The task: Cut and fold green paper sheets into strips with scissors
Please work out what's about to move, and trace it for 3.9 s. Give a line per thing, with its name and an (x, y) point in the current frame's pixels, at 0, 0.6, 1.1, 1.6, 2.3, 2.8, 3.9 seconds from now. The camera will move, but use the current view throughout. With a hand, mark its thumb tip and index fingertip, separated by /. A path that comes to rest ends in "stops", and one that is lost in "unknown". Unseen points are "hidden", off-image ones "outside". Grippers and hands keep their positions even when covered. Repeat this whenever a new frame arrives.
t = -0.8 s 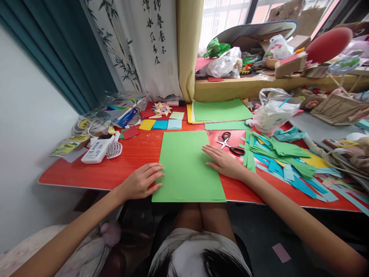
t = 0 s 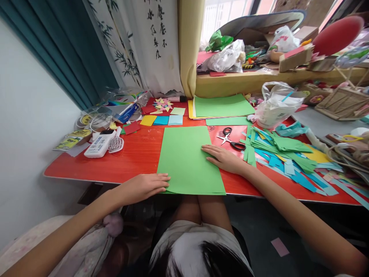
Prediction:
green paper sheet: (189, 158) (189, 155) (189, 158) (189, 157) (189, 157) (190, 153) (198, 152)
left hand: (163, 192)/(169, 188) (161, 180)/(160, 185) (171, 192)/(173, 178) (171, 190)/(175, 179) (171, 186)/(176, 179) (167, 167)/(168, 169) (202, 140)/(202, 140)
right hand: (207, 159)/(200, 150) (207, 158)/(201, 150) (227, 198)/(217, 175) (224, 194)/(217, 174) (222, 200)/(212, 182) (216, 205)/(210, 188) (216, 198)/(219, 178)

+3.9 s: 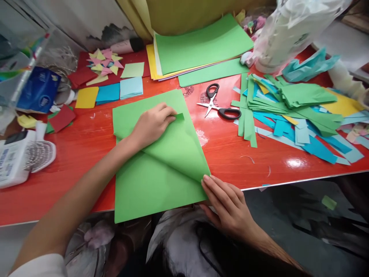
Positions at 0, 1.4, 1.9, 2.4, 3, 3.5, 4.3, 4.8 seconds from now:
green paper sheet: (171, 138) (173, 134) (172, 136) (173, 136) (173, 137) (171, 129) (167, 130) (164, 132)
left hand: (173, 117)/(175, 117) (177, 112)/(177, 112) (178, 111)/(178, 112) (178, 111)/(178, 112) (180, 112)/(179, 111) (186, 129)/(189, 115) (197, 153)/(201, 129) (146, 122)/(149, 104)
right hand: (204, 201)/(204, 183) (201, 199)/(194, 191) unknown

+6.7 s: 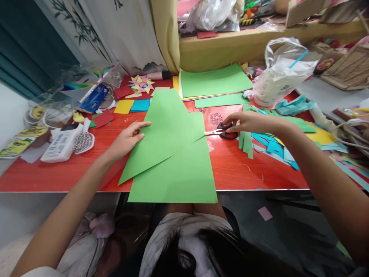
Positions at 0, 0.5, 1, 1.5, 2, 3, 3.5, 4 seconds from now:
green paper sheet: (164, 131) (169, 121) (182, 136) (180, 138) (178, 137) (174, 118) (164, 86) (168, 81)
black-handled scissors: (221, 132) (218, 124) (222, 105) (218, 108) (212, 115) (218, 111) (208, 131) (208, 135)
left hand: (145, 135)/(151, 124) (153, 110)/(156, 105) (163, 116)/(161, 122) (168, 125)/(161, 125) (166, 126)/(165, 119) (160, 127)/(162, 107) (149, 111)/(144, 86) (152, 113)/(146, 84)
right hand: (226, 131)/(223, 126) (221, 131)/(220, 128) (223, 96)/(210, 106) (215, 107)/(206, 109) (201, 124)/(202, 117) (209, 120)/(208, 117) (198, 134)/(210, 139) (197, 139)/(210, 145)

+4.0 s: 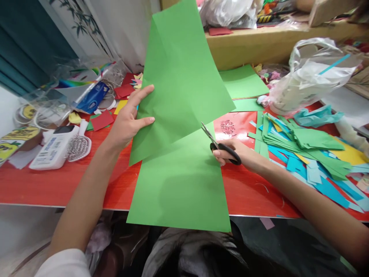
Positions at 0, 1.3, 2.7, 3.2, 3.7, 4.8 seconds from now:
green paper sheet: (179, 85) (184, 87) (188, 90) (187, 90) (192, 94) (177, 123)
black-handled scissors: (219, 147) (218, 146) (217, 145) (217, 145) (217, 144) (222, 137)
left hand: (157, 121)/(152, 87) (161, 123)/(156, 88) (165, 126)/(163, 93) (165, 127)/(164, 94) (168, 129)/(168, 98) (157, 122)/(153, 126)
right hand: (210, 155)/(223, 161) (210, 151)/(222, 162) (209, 150)/(223, 162) (209, 149)/(224, 161) (209, 148)/(222, 160) (217, 141)/(217, 152)

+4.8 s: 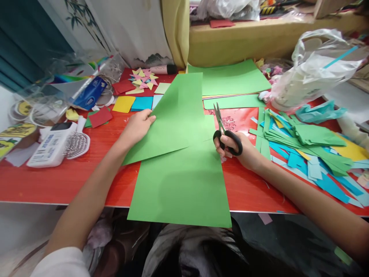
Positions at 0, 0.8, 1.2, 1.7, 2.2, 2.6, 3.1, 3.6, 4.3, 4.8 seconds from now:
green paper sheet: (177, 119) (179, 83) (179, 83) (190, 92) (196, 100) (196, 99) (195, 100) (195, 100) (199, 104) (198, 108)
black-handled scissors: (224, 133) (214, 147) (212, 147) (216, 147) (217, 145) (217, 144) stops
left hand: (157, 119)/(153, 123) (143, 96)/(144, 105) (146, 96)/(145, 108) (155, 105)/(153, 116) (161, 110)/(160, 120) (162, 110)/(160, 121) unknown
right hand: (219, 137)/(218, 148) (207, 156)/(214, 162) (206, 157)/(214, 163) (207, 153)/(212, 162) (208, 147)/(210, 160) (209, 146)/(212, 159) (208, 145)/(213, 159) (208, 146)/(215, 160) (211, 144)/(218, 160) (212, 145)/(221, 158)

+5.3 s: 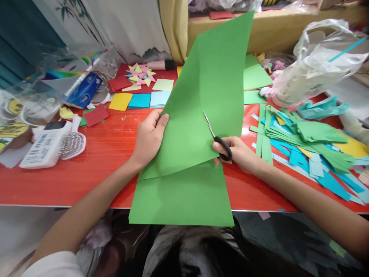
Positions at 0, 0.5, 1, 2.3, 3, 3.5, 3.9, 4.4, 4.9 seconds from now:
green paper sheet: (199, 112) (200, 116) (198, 122) (199, 130) (197, 137) (197, 140) (197, 141) (197, 143) (196, 148)
black-handled scissors: (217, 140) (218, 138) (219, 137) (220, 136) (220, 134) (221, 134) (221, 134) (222, 133) (223, 131)
left hand: (169, 115)/(172, 120) (173, 117)/(177, 120) (175, 119)/(179, 122) (180, 124)/(181, 131) (183, 128)/(182, 136) (184, 129)/(182, 138) (184, 130)/(182, 139) (186, 132)/(182, 141) (189, 134)/(186, 142)
right hand: (209, 144)/(222, 156) (211, 143)/(226, 155) (211, 140)/(225, 155) (213, 138)/(225, 153) (215, 135)/(226, 152) (214, 135)/(227, 153) (213, 136)/(226, 151) (215, 134)/(227, 150) (218, 131)/(226, 148)

